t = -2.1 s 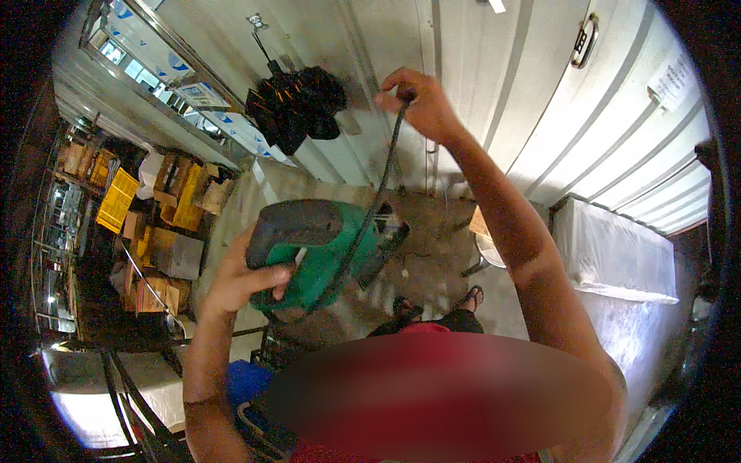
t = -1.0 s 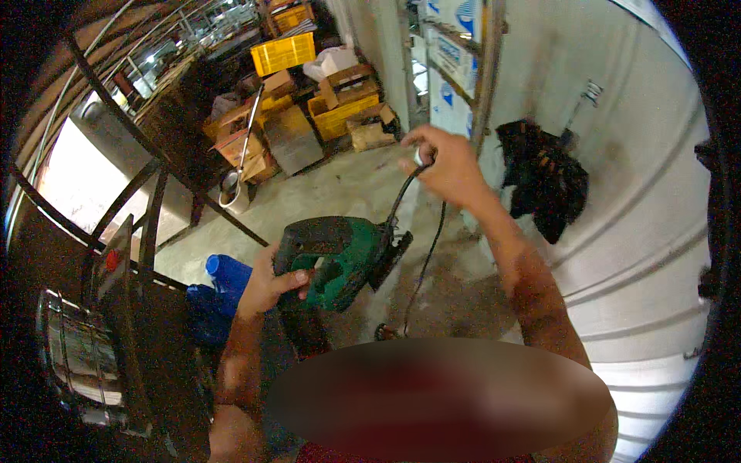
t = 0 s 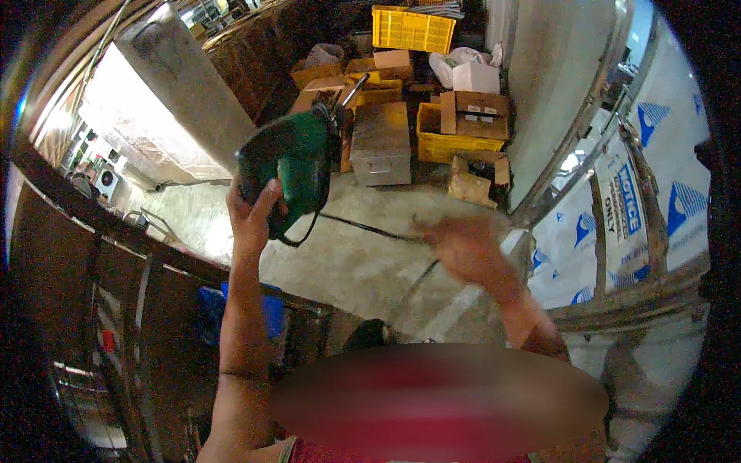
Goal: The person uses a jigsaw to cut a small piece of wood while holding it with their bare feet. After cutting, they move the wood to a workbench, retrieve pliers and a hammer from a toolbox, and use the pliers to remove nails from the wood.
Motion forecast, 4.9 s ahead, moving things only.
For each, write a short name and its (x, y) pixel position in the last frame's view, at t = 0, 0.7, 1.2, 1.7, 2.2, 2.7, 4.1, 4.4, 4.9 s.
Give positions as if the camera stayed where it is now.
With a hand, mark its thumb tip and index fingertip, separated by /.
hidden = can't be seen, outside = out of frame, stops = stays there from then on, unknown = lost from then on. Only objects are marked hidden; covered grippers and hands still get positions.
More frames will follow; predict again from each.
green electric jigsaw with cord: (292, 169) (369, 72) (386, 70) (412, 105) (438, 130) (440, 125) hidden hidden hidden
gray metal box with hinged lid: (381, 142) (381, 142) (381, 142) (381, 142) (378, 142) (378, 142) (371, 115) (380, 111) (380, 112)
left hand: (274, 180)/(271, 172) (317, 65)/(342, 65) (383, 70)/(373, 69) (419, 106)/(415, 104) (411, 135)/(402, 130) (404, 136)/(396, 132) (343, 109)/(341, 106) (374, 117)/(373, 108) (396, 151)/(389, 157)
right hand: (424, 240)/(412, 223) (400, 102)/(402, 103) (414, 100)/(414, 104) (416, 104)/(419, 109) (435, 130)/(447, 129) (438, 125)/(448, 124) (383, 145)/(382, 141) (406, 157)/(405, 160) (446, 156)/(452, 162)

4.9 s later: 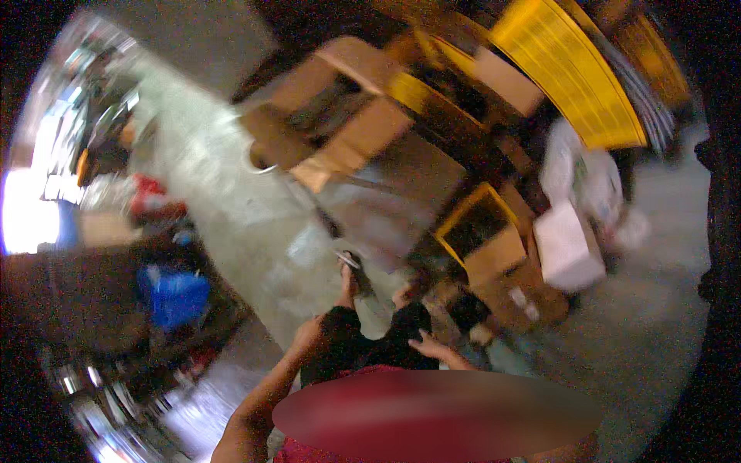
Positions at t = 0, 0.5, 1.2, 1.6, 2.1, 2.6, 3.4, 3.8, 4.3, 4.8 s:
light wooden plank: hidden (236, 462) (236, 462) (236, 462) outside (236, 460) (181, 457) (165, 444) (148, 427) (124, 404)
left hand: (334, 329)/(328, 318) (319, 388)/(327, 383) (281, 423)/(284, 421) (283, 440)/(292, 441) (243, 454)/outside (241, 454)/(249, 462) (185, 456)/(188, 457) (167, 441)/(172, 442) (148, 425)/(153, 427) (125, 402)/(128, 403)
right hand: (408, 341)/(418, 335) outside outside/(163, 462) (216, 384)/(217, 375) (191, 380)/(192, 376) (185, 396)/(184, 390) (177, 412)/(178, 409) (156, 409)/(158, 406) (148, 399)/(149, 399) (113, 377)/(115, 376)

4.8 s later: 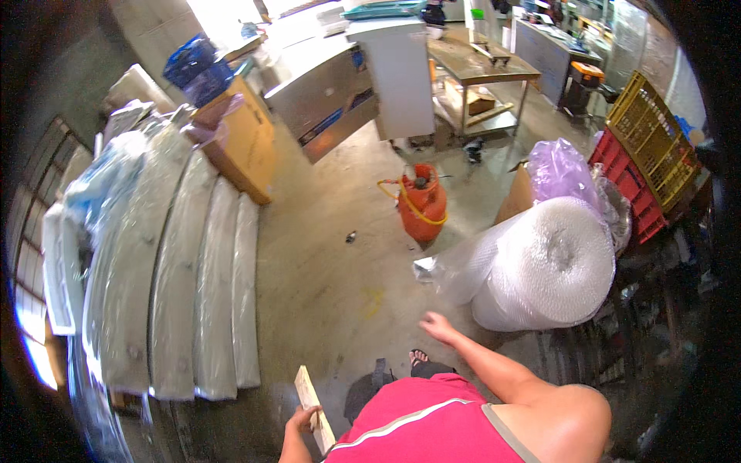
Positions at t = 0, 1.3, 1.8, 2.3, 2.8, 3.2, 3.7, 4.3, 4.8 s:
light wooden plank: (315, 411) (359, 98) (401, 65) (464, 46) (492, 48) (490, 52) (489, 52) (488, 50) (489, 45)
left hand: (323, 408)/(306, 406) (351, 120)/(354, 104) (396, 86)/(402, 72) (465, 57)/(462, 48) (480, 52)/(499, 48) (479, 57)/(496, 55) (499, 64)/(488, 56) (496, 69)/(487, 59) (497, 49)/(488, 53)
right hand: (422, 324)/(425, 323) (344, 85)/(346, 85) (400, 96)/(401, 99) (474, 94)/(475, 96) (528, 111)/(529, 113) (546, 87)/(546, 89) (514, 64)/(513, 64) (503, 62)/(503, 60) (503, 57)/(503, 59)

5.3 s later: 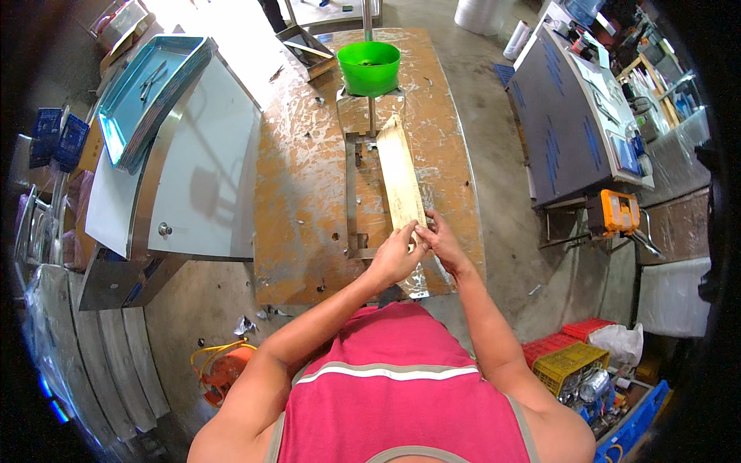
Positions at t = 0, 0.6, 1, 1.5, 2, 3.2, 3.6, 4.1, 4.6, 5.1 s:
light wooden plank: (401, 179) (401, 201) (469, 242) (456, 257) stops
black toolbox with orange lid: (614, 214) (614, 214) (614, 214) (614, 214) (614, 214) (616, 213) (636, 199) (639, 198) (643, 199) (624, 203)
left hand: (427, 246)/(409, 222) (420, 214)/(382, 199) (470, 270)/(451, 214) (460, 282)/(463, 245) (522, 282)/(513, 293) (605, 250)/(597, 249) (613, 237)/(607, 236) (612, 220)/(608, 211) (608, 225)/(607, 215) (604, 216)/(603, 206)
right hand: (416, 229)/(419, 212) (430, 277)/(437, 252) (471, 319)/(486, 313) (482, 363)/(480, 366) (558, 316)/(561, 314) (621, 225)/(614, 226) (638, 197)/(633, 196) (645, 202)/(641, 196) (646, 199)/(643, 195) (606, 217)/(604, 214)

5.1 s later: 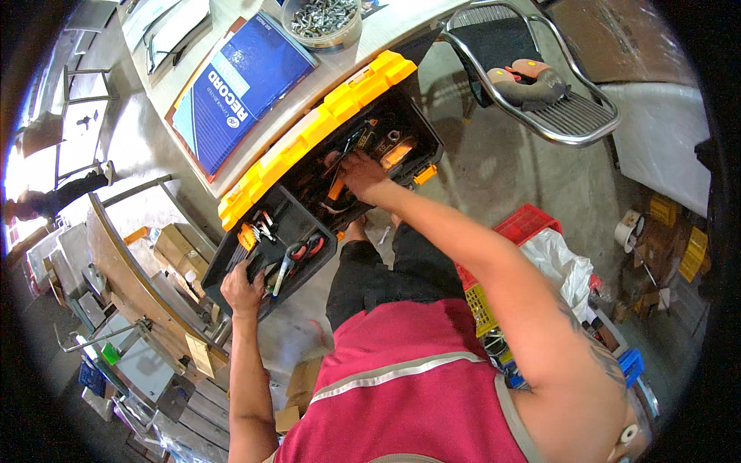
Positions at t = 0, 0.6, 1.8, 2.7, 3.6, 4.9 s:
black tool tray with small tools: (269, 253) (270, 255) (267, 258) (270, 257) (346, 182) hidden
yellow and black claw hammer: hidden (406, 198) (409, 5) stops
black and yellow pliers: hidden hidden hidden (391, 192) (366, 106) (364, 333)
left hand: (262, 268)/(246, 261) (265, 268)/(250, 260) (259, 270)/(245, 261) (271, 266)/(256, 257) (367, 174)/(355, 155) (306, 335)/(306, 335)
right hand: (347, 176)/(343, 169) (398, 205)/(399, 192) (356, 190)/(349, 181) (405, 213)/(403, 183) (362, 134)/(359, 127) (364, 332)/(346, 322)

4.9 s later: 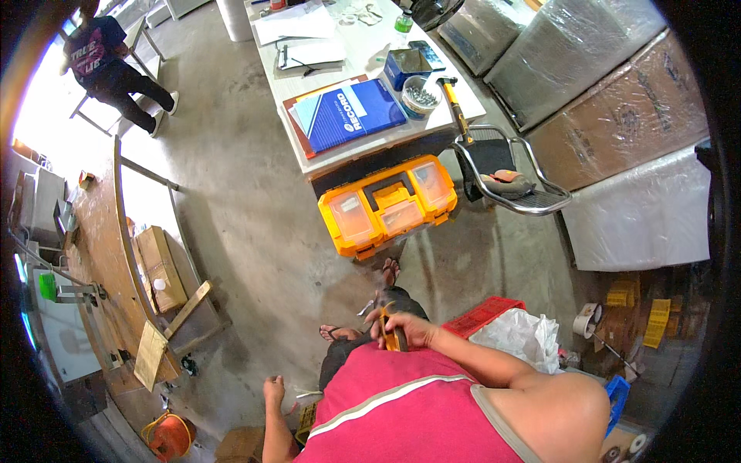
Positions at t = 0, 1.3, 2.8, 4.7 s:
black and yellow pliers: (388, 328) (414, 214) (434, 214) (238, 299)
left hand: (281, 374)/(279, 376) (417, 100)/(408, 102) (337, 178)/(336, 181) (230, 391)/(229, 392)
right hand: (390, 324)/(370, 318) (425, 228)/(420, 216) (424, 218)/(426, 213) (252, 313)/(242, 304)

